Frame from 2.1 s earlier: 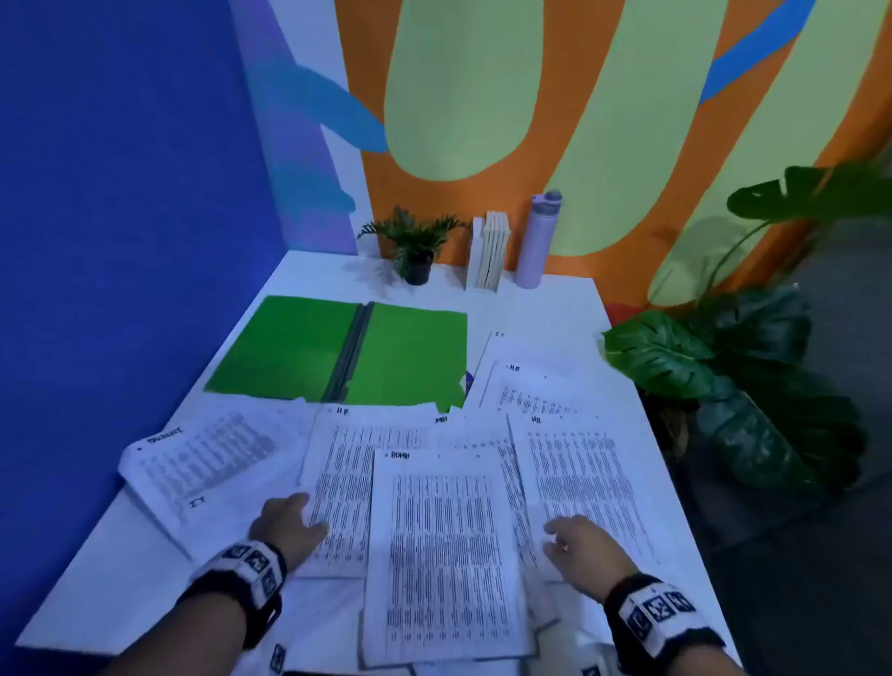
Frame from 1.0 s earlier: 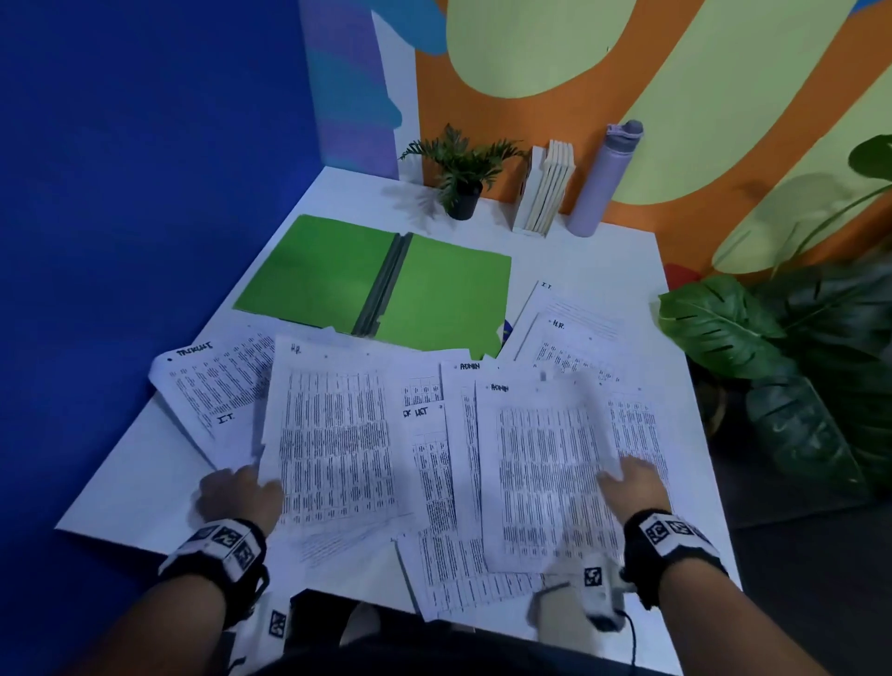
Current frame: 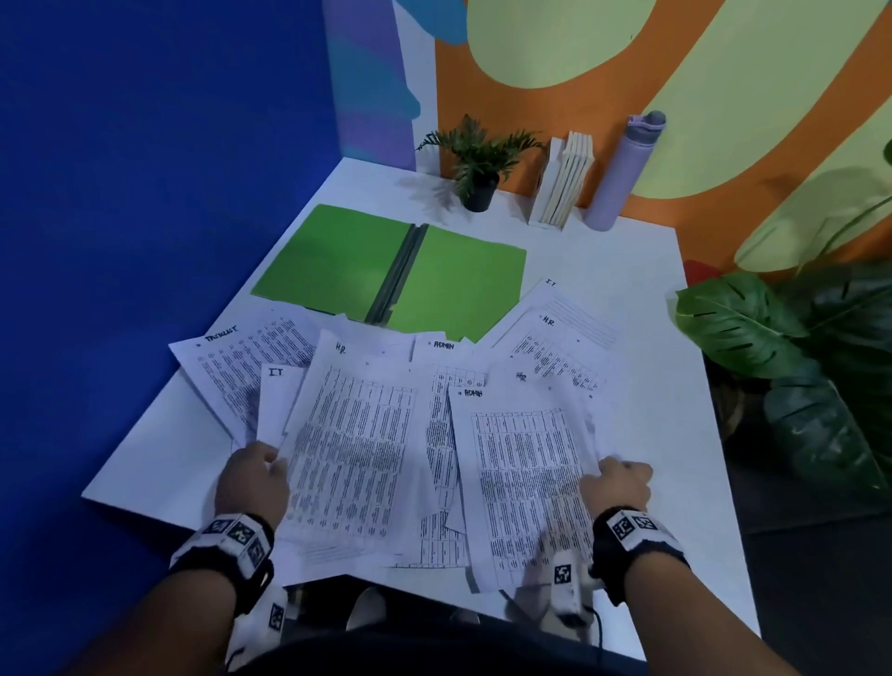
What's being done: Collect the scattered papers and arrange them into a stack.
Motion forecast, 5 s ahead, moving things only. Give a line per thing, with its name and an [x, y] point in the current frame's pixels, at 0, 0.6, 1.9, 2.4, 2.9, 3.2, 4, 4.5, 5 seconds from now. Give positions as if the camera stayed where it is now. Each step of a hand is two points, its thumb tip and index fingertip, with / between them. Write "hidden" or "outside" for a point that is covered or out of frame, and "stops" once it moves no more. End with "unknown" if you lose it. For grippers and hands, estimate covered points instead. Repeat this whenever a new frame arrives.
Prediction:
printed papers headed ADMIN: [527, 481] [485, 464] [504, 376] [497, 397] [448, 361] [400, 466] [478, 432] [450, 384] [444, 416]
left hand: [277, 459]/[275, 460] [293, 446]/[289, 454] [296, 460]/[292, 439] [276, 444]/[253, 444] [297, 501]/[286, 466] [332, 499]/[336, 461] [264, 459]/[274, 425] [281, 447]/[306, 395] [375, 440]/[380, 403]
right hand: [598, 487]/[599, 478] [543, 448]/[541, 430] [568, 389]/[564, 372] [552, 378]/[538, 362] [521, 369]/[518, 373] [461, 453]/[465, 452] [537, 433]/[538, 407] [504, 410]/[505, 385] [509, 426]/[512, 386]

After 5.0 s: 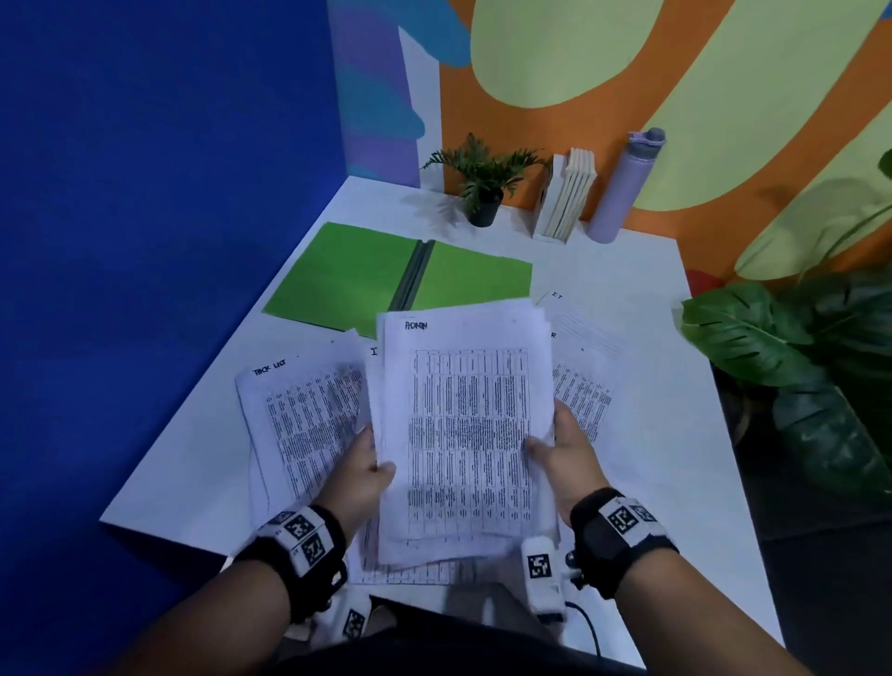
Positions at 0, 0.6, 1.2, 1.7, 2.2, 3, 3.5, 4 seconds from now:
printed papers headed ADMIN: [463, 432] [515, 416] [492, 403] [394, 390] [401, 453] [349, 422] [271, 453] [295, 442]
printed papers headed TASK LIST: [425, 571] [425, 571] [425, 571] [425, 571] [484, 518] [530, 523] [494, 512] [541, 479]
left hand: [395, 458]/[399, 420] [416, 411]/[413, 370] [413, 429]/[397, 401] [313, 430]/[320, 417] [316, 479]/[322, 475] [269, 453]/[270, 444] [228, 467]/[217, 438] [423, 479]/[412, 447]
right hand: [527, 440]/[529, 401] [558, 432]/[571, 384] [526, 429]/[526, 406] [492, 444]/[491, 409] [528, 533]/[512, 476] [572, 501]/[564, 471] [546, 515]/[578, 464] [608, 463]/[609, 462]

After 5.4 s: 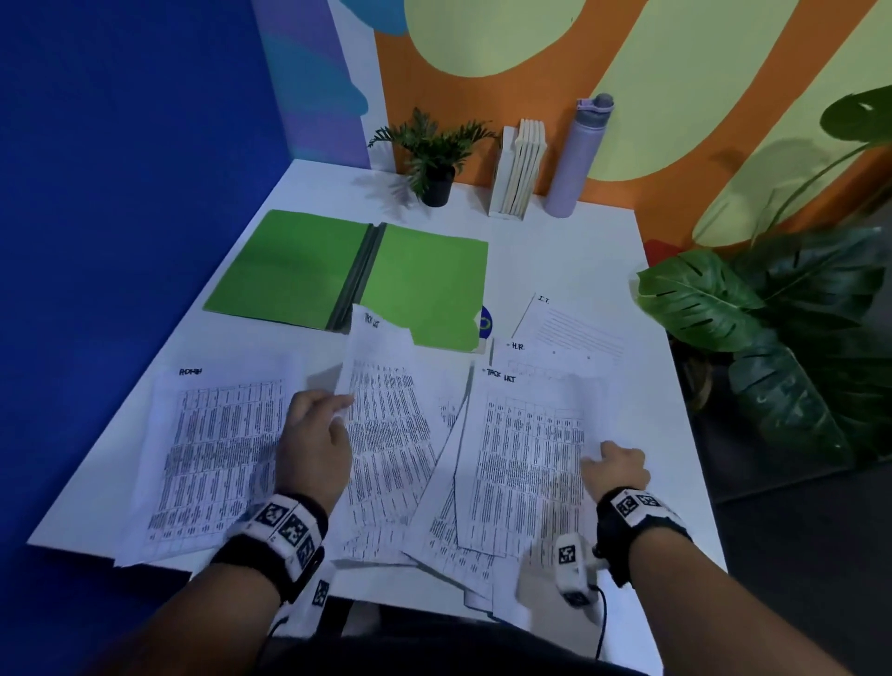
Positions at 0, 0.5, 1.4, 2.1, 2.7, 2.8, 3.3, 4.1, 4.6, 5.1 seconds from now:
printed papers headed TASK LIST: [527, 467] [516, 474] [478, 386] [495, 463] [500, 473] [504, 454] [460, 405] [339, 448] [337, 406] [332, 350]
mostly blank sheets headed I.T.: hidden hidden hidden hidden hidden hidden hidden [523, 525] [511, 499] [449, 506]
left hand: [334, 417]/[351, 401] [278, 353]/[296, 327] [259, 350]/[290, 301] [306, 458]/[287, 414] [288, 415]/[287, 402] [270, 392]/[271, 385] [344, 389]/[348, 386] [270, 451]/[272, 452] [259, 415]/[269, 413] [244, 346]/[243, 333]
right hand: [591, 461]/[597, 459] [566, 465]/[591, 445] [547, 373]/[554, 393] [556, 441]/[570, 426] [562, 446]/[569, 411] [569, 435]/[582, 404] [530, 413]/[528, 410] [577, 506]/[607, 475] [595, 446]/[586, 458] [516, 464]/[532, 468]

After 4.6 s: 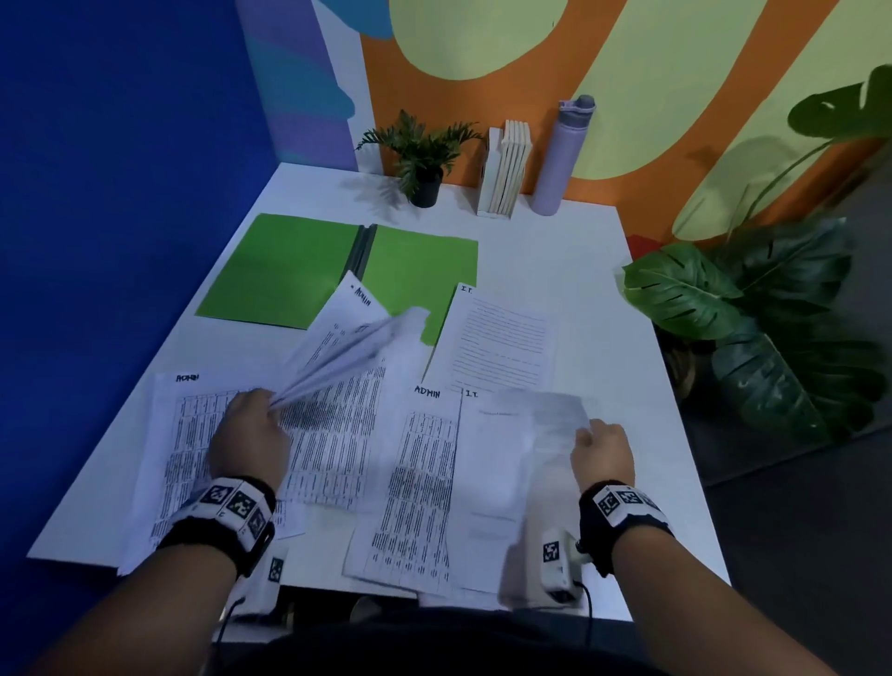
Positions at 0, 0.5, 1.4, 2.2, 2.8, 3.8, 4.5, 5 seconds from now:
printed papers headed TASK LIST: [341, 404] [337, 348] [412, 457] [432, 418] [408, 431] [407, 505] [385, 487] [372, 442]
mostly blank sheets headed I.T.: [513, 488] [454, 497] hidden [457, 561] [517, 455] [463, 350] [460, 464] [469, 460]
left hand: [264, 416]/[273, 413] [251, 346]/[248, 334] [341, 453]/[346, 431] [373, 427]/[372, 417] [347, 433]/[334, 410] [360, 469]/[343, 441] [356, 476]/[333, 449] [319, 435]/[312, 421]
right hand: [592, 433]/[584, 445] [517, 454]/[533, 457] [509, 422]/[513, 408] [520, 482]/[531, 453] [577, 446]/[572, 424] [554, 330]/[549, 318] [535, 433]/[532, 434] [548, 452]/[541, 453]

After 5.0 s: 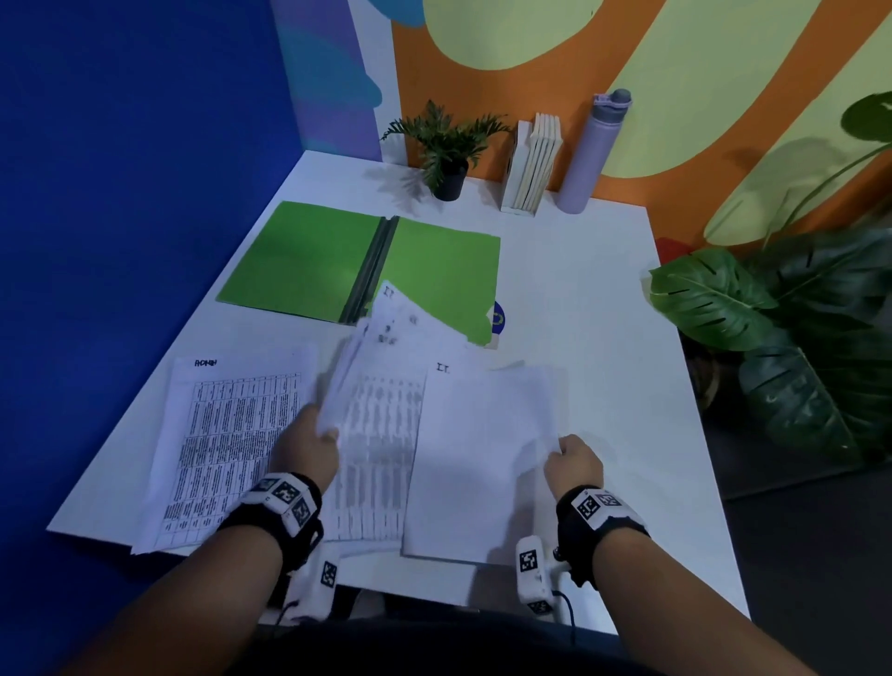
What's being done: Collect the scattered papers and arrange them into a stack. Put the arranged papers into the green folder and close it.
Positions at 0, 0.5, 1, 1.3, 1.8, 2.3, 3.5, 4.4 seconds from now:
printed papers headed TASK LIST: [383, 439] [420, 443] [442, 433] [443, 329] [456, 372] [450, 372] [414, 389] [406, 458]
mostly blank sheets headed I.T.: [481, 463] [513, 456] hidden hidden hidden hidden hidden hidden
left hand: [332, 429]/[325, 414] [349, 435]/[344, 423] [389, 440]/[365, 421] [371, 367]/[374, 326] [397, 344]/[365, 312] [378, 300]/[357, 302] [334, 358]/[324, 330] [313, 451]/[309, 435]
right hand: [562, 460]/[555, 460] [538, 454]/[528, 447] [503, 430]/[502, 404] [511, 376]/[513, 346] [546, 369]/[580, 298] [530, 387]/[541, 337] [486, 389]/[479, 362] [463, 457]/[467, 449]

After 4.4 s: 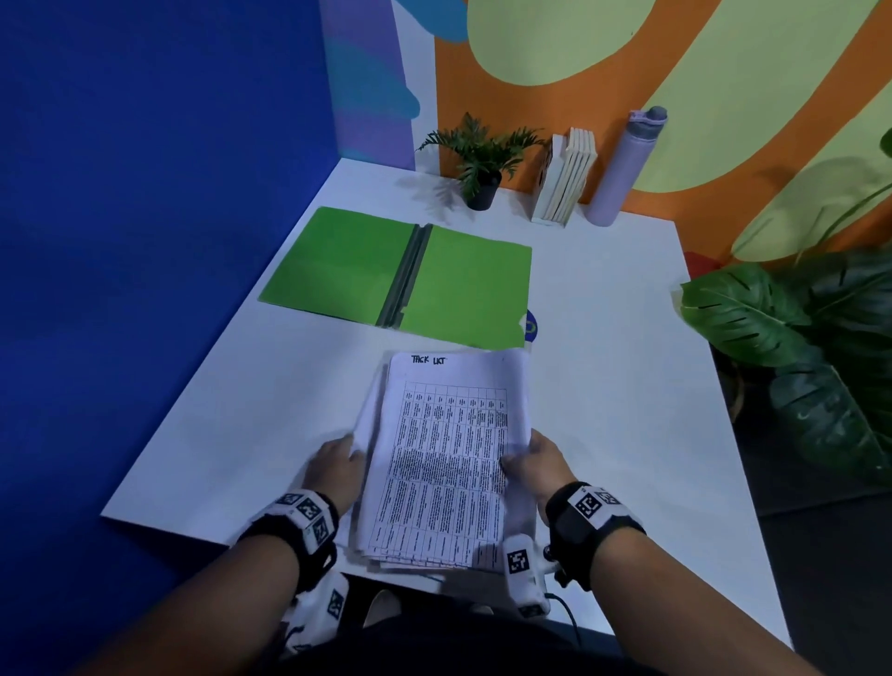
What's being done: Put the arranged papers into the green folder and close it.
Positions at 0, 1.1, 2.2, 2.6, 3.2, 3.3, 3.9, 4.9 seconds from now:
printed papers headed TASK LIST: [446, 460] [493, 390] [498, 377] [484, 387] [483, 385] [482, 385] [502, 334] [507, 326]
left hand: [356, 449]/[350, 433] [424, 360]/[429, 343] [435, 378]/[422, 323] [421, 372]/[420, 336] [415, 374]/[419, 342] [411, 371]/[412, 342] [430, 366]/[423, 358] [430, 359]/[430, 357]
right hand: [503, 461]/[507, 453] [561, 399]/[554, 373] [602, 365]/[594, 313] [559, 396]/[591, 343] [552, 385]/[574, 339] [556, 382]/[571, 342] [567, 350]/[576, 364] [570, 359]/[570, 334]

